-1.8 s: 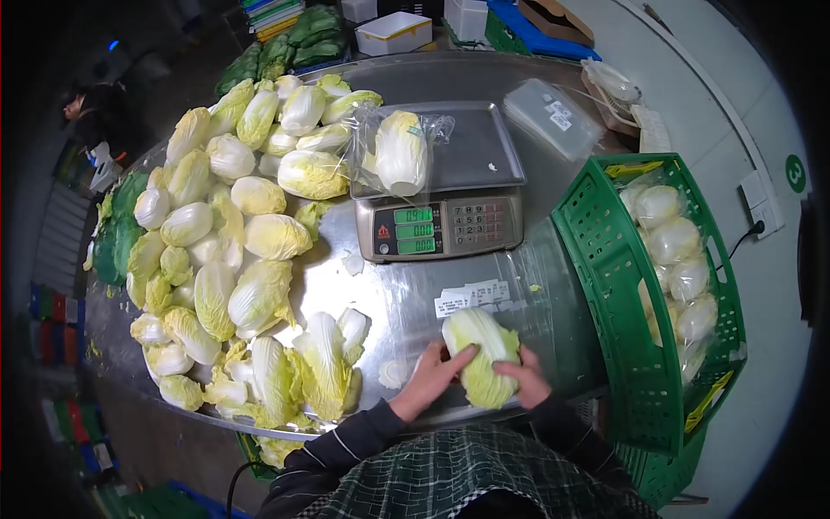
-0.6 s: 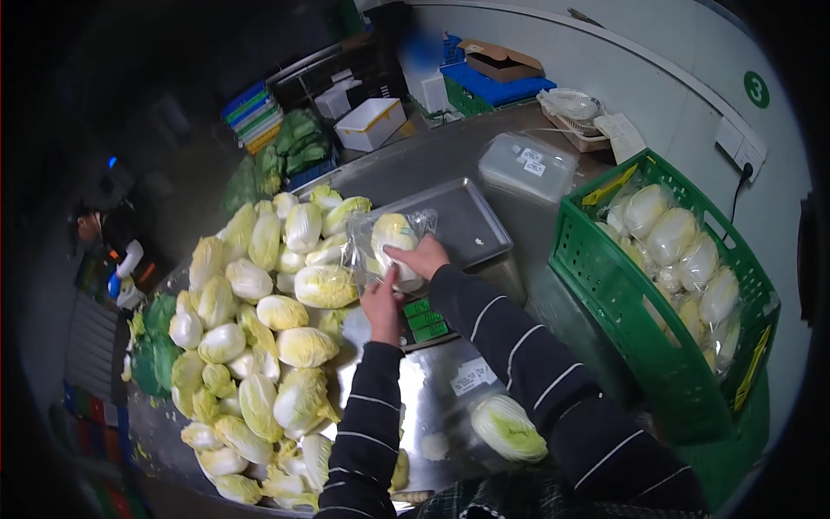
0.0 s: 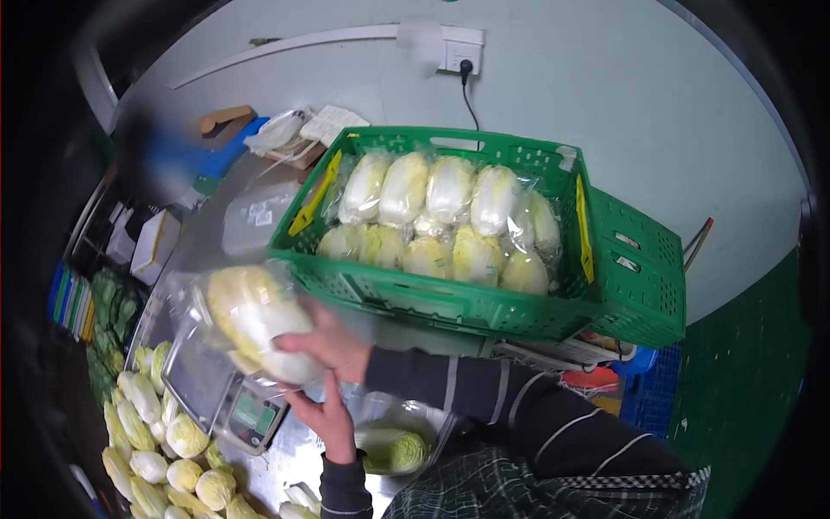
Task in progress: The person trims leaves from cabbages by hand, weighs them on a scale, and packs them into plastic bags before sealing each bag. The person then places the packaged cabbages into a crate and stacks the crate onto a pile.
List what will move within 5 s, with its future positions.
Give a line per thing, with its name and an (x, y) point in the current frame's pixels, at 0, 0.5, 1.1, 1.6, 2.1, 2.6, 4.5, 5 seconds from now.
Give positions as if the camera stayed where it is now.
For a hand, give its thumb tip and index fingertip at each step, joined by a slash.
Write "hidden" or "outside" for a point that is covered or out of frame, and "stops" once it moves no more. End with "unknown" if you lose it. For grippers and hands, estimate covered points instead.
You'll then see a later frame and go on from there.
bagged napa cabbage: (262, 324) (555, 146) (541, 205) (541, 220) (541, 220) (541, 220) hidden hidden
left hand: (324, 376)/(277, 366) (527, 167)/(522, 179) (544, 206)/(522, 197) (483, 166)/(460, 143) (408, 164)/(393, 151) (406, 151)/(387, 156) unknown
right hand: (278, 343)/(282, 302) (554, 181)/(583, 133) (538, 214)/(553, 217) (505, 161)/(500, 145) (432, 172)/(429, 167) (433, 171)/(438, 173) unknown

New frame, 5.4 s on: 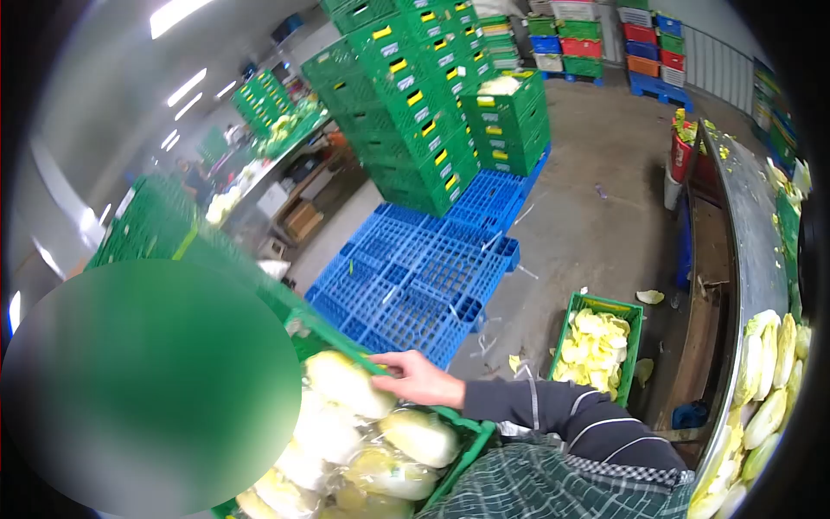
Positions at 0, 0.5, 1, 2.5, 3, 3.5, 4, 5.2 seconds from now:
bagged napa cabbage: hidden (492, 205) (536, 126) (509, 64) (499, 64) (499, 73) (505, 51) hidden
green plastic crate: hidden (416, 253) (478, 150) (507, 69) (500, 68) (502, 79) (499, 59) (471, 72)

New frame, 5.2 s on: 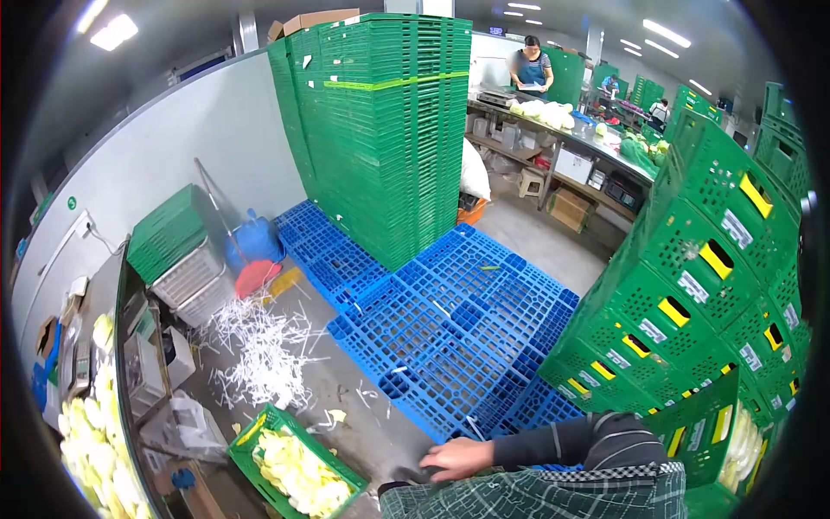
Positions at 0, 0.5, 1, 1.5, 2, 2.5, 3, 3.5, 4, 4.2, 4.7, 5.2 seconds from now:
pale green napa cabbage: hidden hidden (104, 335) (104, 335) (104, 335) (104, 335) (104, 335) (104, 335) (104, 335) (105, 336) (105, 336) (103, 318)
green plastic crate: (163, 227) (163, 227) (163, 227) (163, 227) (169, 228) (166, 217) (176, 230) (164, 218) (140, 234) (132, 257) (121, 267) (121, 267)

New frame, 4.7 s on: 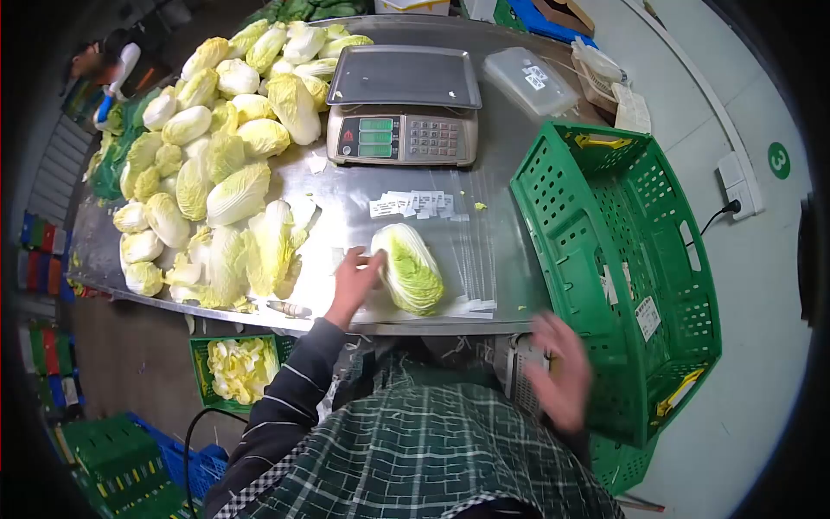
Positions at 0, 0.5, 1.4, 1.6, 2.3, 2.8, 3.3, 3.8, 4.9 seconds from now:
pale green napa cabbage: (407, 267) (463, 266) (414, 73) (417, 70) (415, 114) (419, 255) (403, 266) (382, 245) (399, 260)
clear plastic bag with label: (421, 257) (421, 257) (421, 257) (415, 263) (417, 256) (414, 244) (397, 259) (391, 243) (430, 270)
left hand: (381, 254)/(363, 250) (401, 277)/(398, 254) (393, 276)/(403, 262) (390, 271)/(400, 257) (380, 256)/(396, 241) (413, 288)/(449, 253) (401, 326)/(409, 316) (429, 275)/(429, 257) (394, 378)/(407, 341)
right hand: (531, 367)/(558, 320) (475, 273)/(479, 250) (410, 81)/(436, 49) (439, 76)/(472, 53) (439, 128)/(439, 115) (427, 297)/(456, 249) (419, 276)/(425, 259) (394, 286)/(414, 256) (402, 290)/(439, 256)

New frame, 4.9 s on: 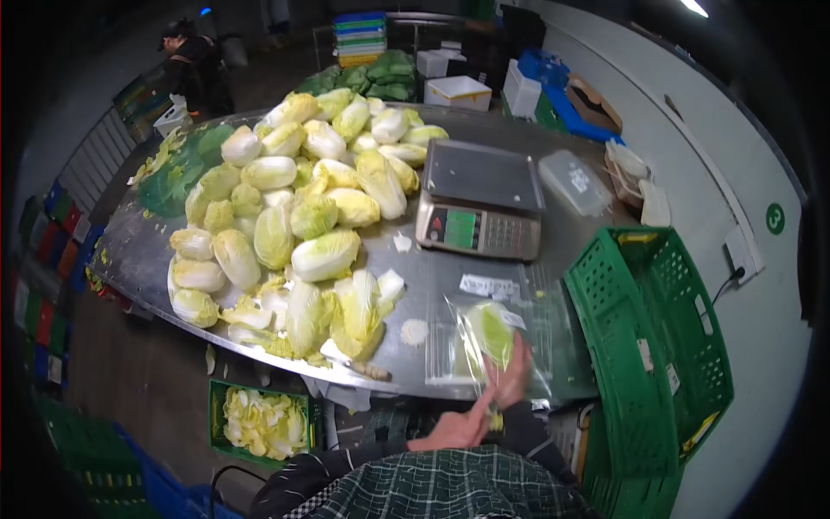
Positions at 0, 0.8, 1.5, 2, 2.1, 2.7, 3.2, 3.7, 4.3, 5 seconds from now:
pale green napa cabbage: (492, 333) (483, 356) (483, 356) (483, 356) (483, 356) (469, 358) (654, 262) (634, 286) (637, 272) (637, 272)
clear plastic bag with label: (494, 348) (490, 381) (485, 374) (477, 366) (479, 365) (464, 361) (654, 259) (635, 285) (640, 279) (640, 279)
long yellow-white napa cabbage: (381, 183) (381, 183) (381, 183) (381, 183) (381, 183) (381, 183) (381, 183) (381, 187) (442, 152) (472, 184)
left hand: (477, 433)/(497, 399) (449, 449)/(459, 444) (460, 419)/(484, 405) (434, 382)/(446, 380) (431, 379)/(443, 376) (431, 362)/(446, 332) (611, 280)/(612, 262) (386, 155)/(350, 153) (444, 151)/(414, 139) (357, 183)/(352, 169)
right hand: (487, 359)/(520, 332) (469, 455)/(473, 447) (538, 413)/(540, 392) (531, 410)/(540, 384) (525, 406)/(534, 387) (489, 361)/(495, 337) (676, 260)/(660, 254) (645, 275)/(640, 286) (647, 265)/(657, 254) (652, 259)/(662, 249)

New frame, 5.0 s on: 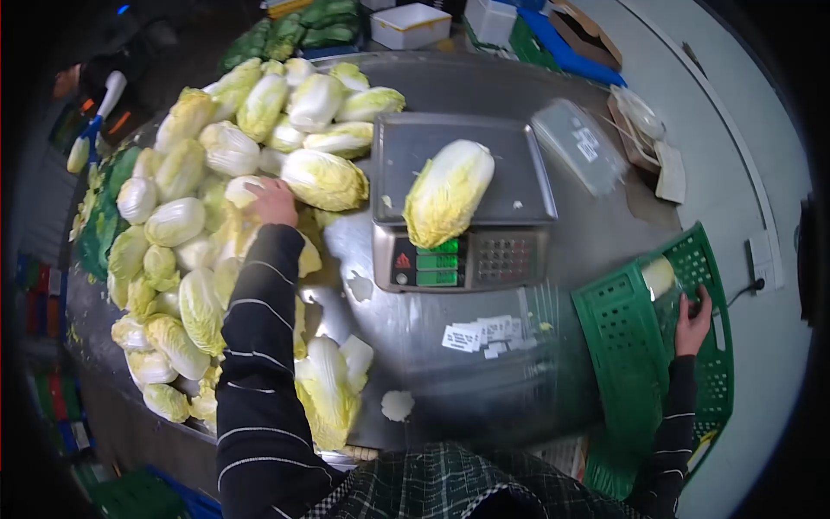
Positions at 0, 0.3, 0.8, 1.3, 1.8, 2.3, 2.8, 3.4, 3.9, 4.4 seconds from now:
long yellow-white napa cabbage: (449, 192) (449, 192) (451, 191) (487, 203) (553, 414) (510, 439) (503, 406) (478, 408) (486, 394) (468, 407)
plump yellow napa cabbage: (254, 195) (245, 189) (390, 166) (393, 181) stops
clear plastic bag with label: (477, 383) (477, 383) (477, 383) (477, 383) (472, 390) (467, 396) (494, 405) (467, 416) (482, 413) (468, 428)
left hand: (284, 203)/(273, 183) (246, 173)/(237, 172) (378, 179)/(356, 171) (474, 206)/(477, 218) (473, 432)/(481, 418) (464, 423)/(472, 418) (486, 456)/(527, 450) (450, 484)/(452, 468) (488, 487)/(493, 475) (430, 493)/(428, 486)
right hand: (685, 298)/(699, 284) (557, 303)/(546, 288) (462, 207)/(431, 215) (506, 229)/(508, 219) (571, 444)/(558, 429) (522, 464)/(529, 447) (525, 444)/(525, 426) (492, 444)/(500, 423) (496, 440)/(504, 423) (489, 439)/(491, 420)

